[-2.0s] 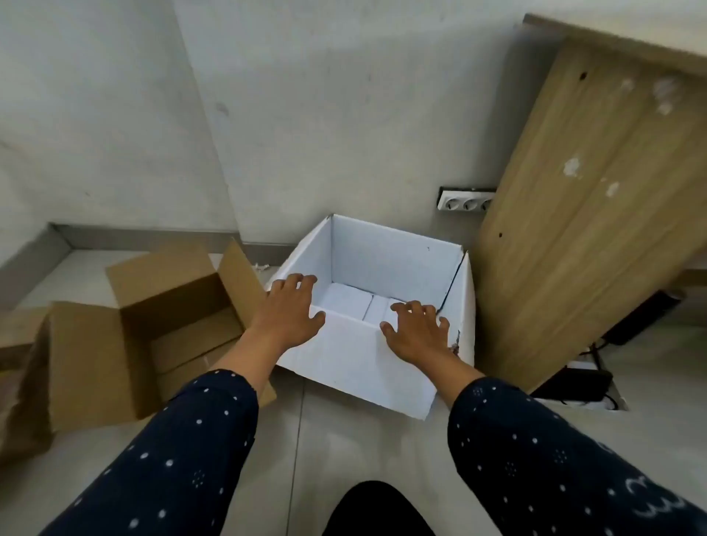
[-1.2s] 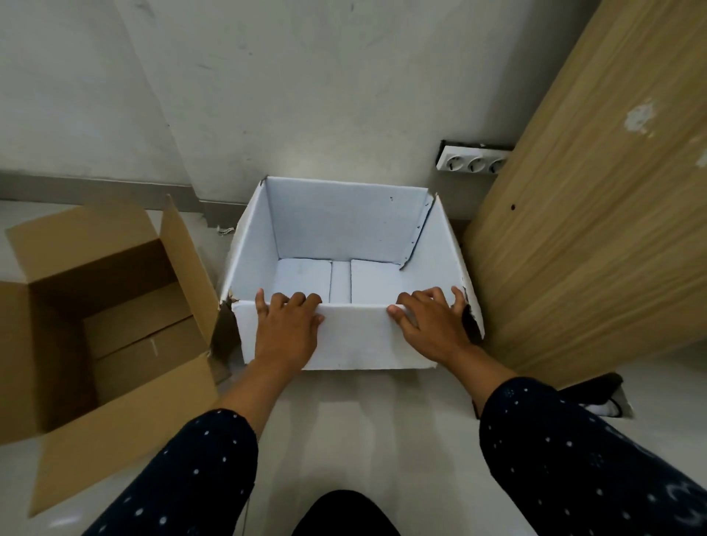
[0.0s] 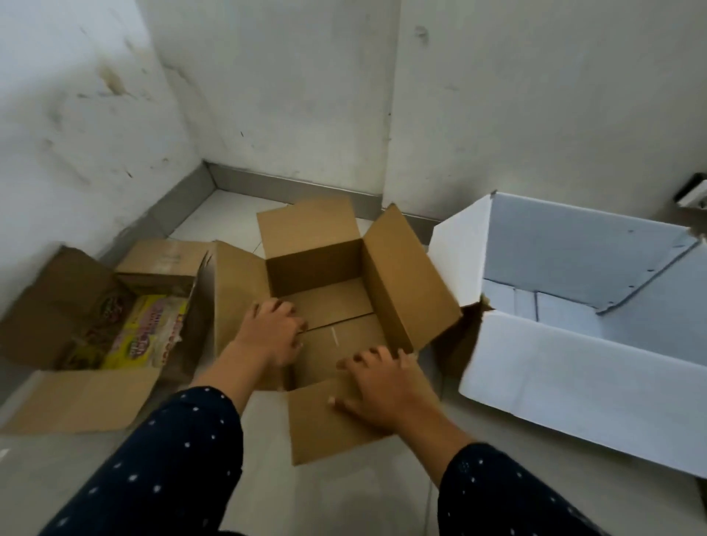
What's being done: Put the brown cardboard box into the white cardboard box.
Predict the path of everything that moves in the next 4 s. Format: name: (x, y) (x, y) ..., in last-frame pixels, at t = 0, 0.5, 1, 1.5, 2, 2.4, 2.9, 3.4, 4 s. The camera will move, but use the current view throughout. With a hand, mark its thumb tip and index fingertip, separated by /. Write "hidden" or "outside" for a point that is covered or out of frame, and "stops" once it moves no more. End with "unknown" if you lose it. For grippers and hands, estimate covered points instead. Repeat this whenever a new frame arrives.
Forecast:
plain brown cardboard box: (329, 320) (310, 288) (312, 272) (299, 255) (272, 267) (272, 267) (271, 260) (296, 259) (299, 256)
small cardboard box with yellow printed contents: (122, 332) (122, 332) (122, 332) (122, 332) (111, 333) (117, 321) (138, 302) (154, 287) (172, 260)
left hand: (304, 340)/(309, 320) (285, 335)/(292, 327) (297, 318)/(295, 295) (223, 271)/(226, 249) (150, 413)/(146, 377) (140, 363)/(137, 348) (170, 327)/(167, 318) (184, 343)/(194, 320) (206, 300)/(207, 288)
right hand: (332, 397)/(341, 363) (344, 344)/(342, 328) (336, 326)/(339, 317) (282, 296)/(274, 269) (143, 336)/(163, 317) (154, 288)/(163, 266) (248, 301)/(250, 267) (275, 295)/(275, 263) (276, 293)/(275, 262)

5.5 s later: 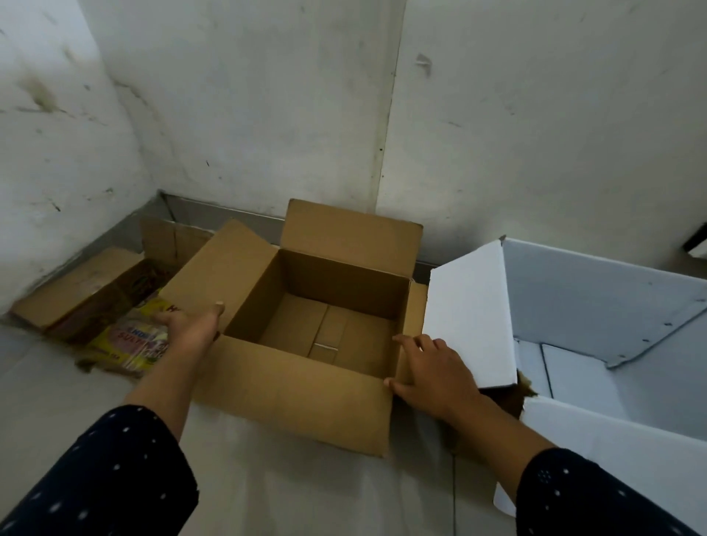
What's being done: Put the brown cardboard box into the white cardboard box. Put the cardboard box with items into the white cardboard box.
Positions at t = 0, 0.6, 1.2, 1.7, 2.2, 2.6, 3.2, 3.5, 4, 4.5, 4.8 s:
plain brown cardboard box: (323, 320) (280, 348) (265, 369) (299, 321) (438, 182) outside (688, 297) (634, 355) (587, 355) (568, 339) (568, 339)
left hand: (226, 297)/(166, 313) (142, 311)/(135, 327) (134, 327)/(120, 332) (141, 267)/(146, 289) outside (656, 21)/(601, 59) (652, 176)/(635, 183) (584, 289)/(570, 258) (529, 347)/(524, 305) (546, 342)/(526, 295) (451, 341)/(433, 284)
right hand: (380, 377)/(394, 334) (388, 367)/(412, 337) (383, 346)/(422, 307) (429, 278)/(429, 265) outside outside outside outside outside outside (626, 326)/(622, 281)

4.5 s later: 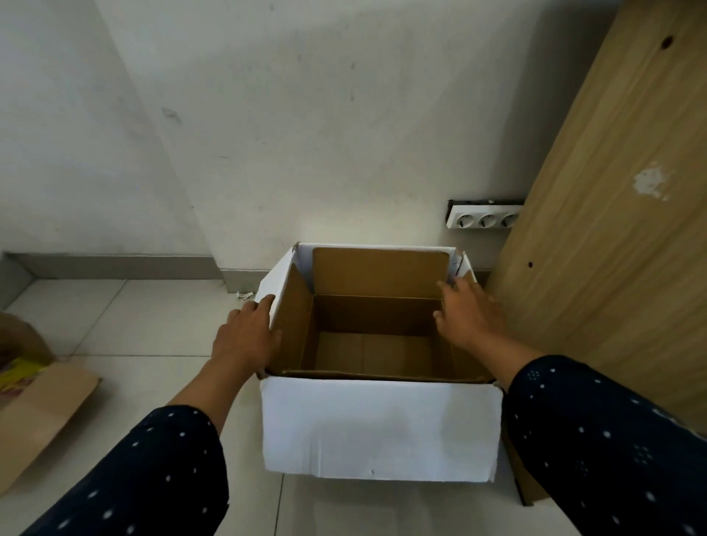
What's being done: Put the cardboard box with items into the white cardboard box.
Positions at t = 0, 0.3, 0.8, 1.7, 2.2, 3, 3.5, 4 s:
small cardboard box with yellow printed contents: (31, 392) (31, 392) (31, 392) outside outside outside (304, 221) (382, 308)
left hand: (279, 330)/(270, 294) (181, 349)/(173, 306) outside outside outside outside (198, 193)/(194, 189) (303, 287)/(302, 278)
right hand: (433, 312)/(441, 282) (311, 308)/(321, 272) (33, 390)/(59, 354) (95, 376)/(115, 357) (111, 355)/(126, 347) (204, 212)/(216, 205) (443, 184)/(445, 180) (464, 293)/(468, 293)

